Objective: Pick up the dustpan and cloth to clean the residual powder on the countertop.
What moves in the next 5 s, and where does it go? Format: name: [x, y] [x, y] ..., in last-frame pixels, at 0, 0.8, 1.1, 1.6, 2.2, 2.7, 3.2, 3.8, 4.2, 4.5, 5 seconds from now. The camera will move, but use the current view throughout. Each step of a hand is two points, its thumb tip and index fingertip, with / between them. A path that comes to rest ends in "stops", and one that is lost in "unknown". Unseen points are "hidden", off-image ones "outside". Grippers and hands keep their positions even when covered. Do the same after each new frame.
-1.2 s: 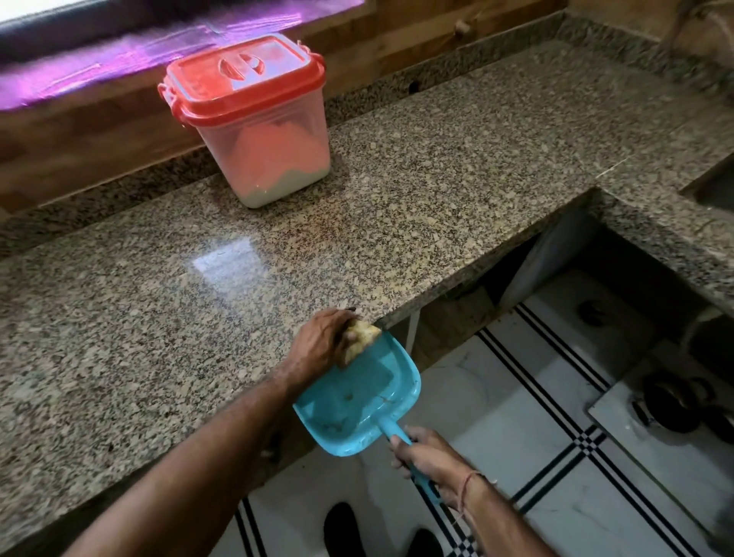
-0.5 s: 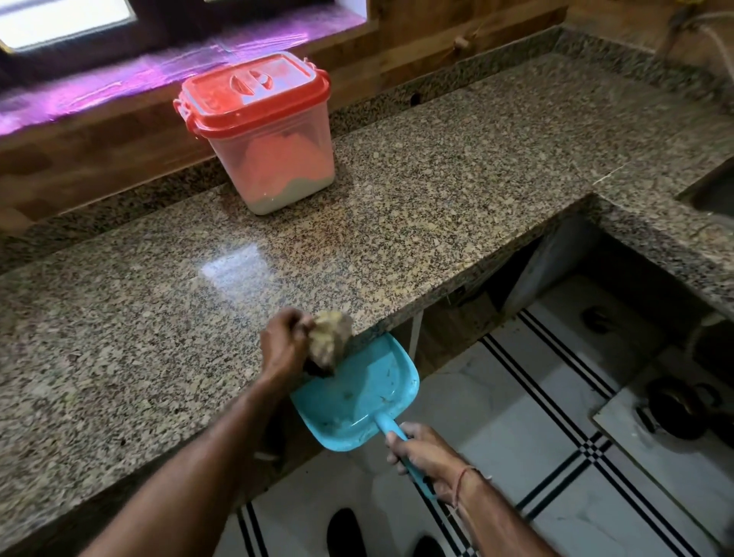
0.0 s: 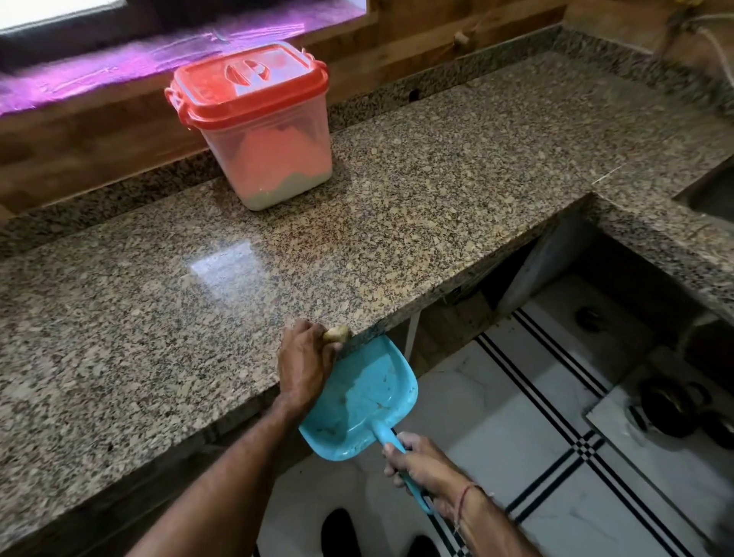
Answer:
blue plastic dustpan: [360, 400] [359, 398] [347, 405] [274, 499] outside outside outside outside outside outside outside
yellow and dark patterned cloth: [334, 336] [333, 337] [336, 367] [188, 496] outside outside outside outside outside outside outside
left hand: [337, 341]/[327, 340] [334, 342]/[329, 342] [341, 375]/[334, 377] [200, 498]/[193, 512] outside outside outside outside outside outside unknown
right hand: [385, 446]/[383, 453] [378, 439]/[376, 448] [370, 445]/[368, 456] [318, 534]/[322, 545] outside outside outside outside outside outside outside

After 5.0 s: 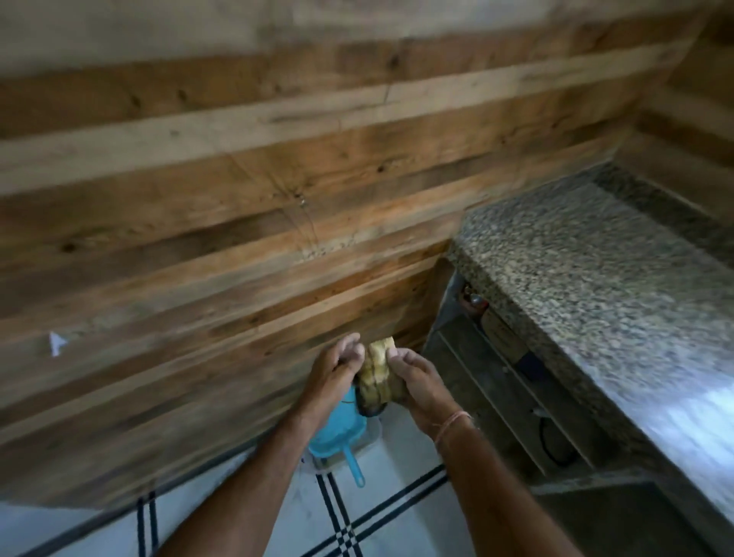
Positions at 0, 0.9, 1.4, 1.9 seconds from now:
yellow and dark patterned cloth: [376, 373] [644, 358] [704, 376] [653, 384]
left hand: [366, 347]/[365, 337] [644, 342]/[625, 334] [683, 381]/[695, 358] [627, 375]/[641, 362]
right hand: [390, 356]/[381, 364] [659, 358]/[661, 361] [724, 394]/outside [662, 401]/[678, 392]

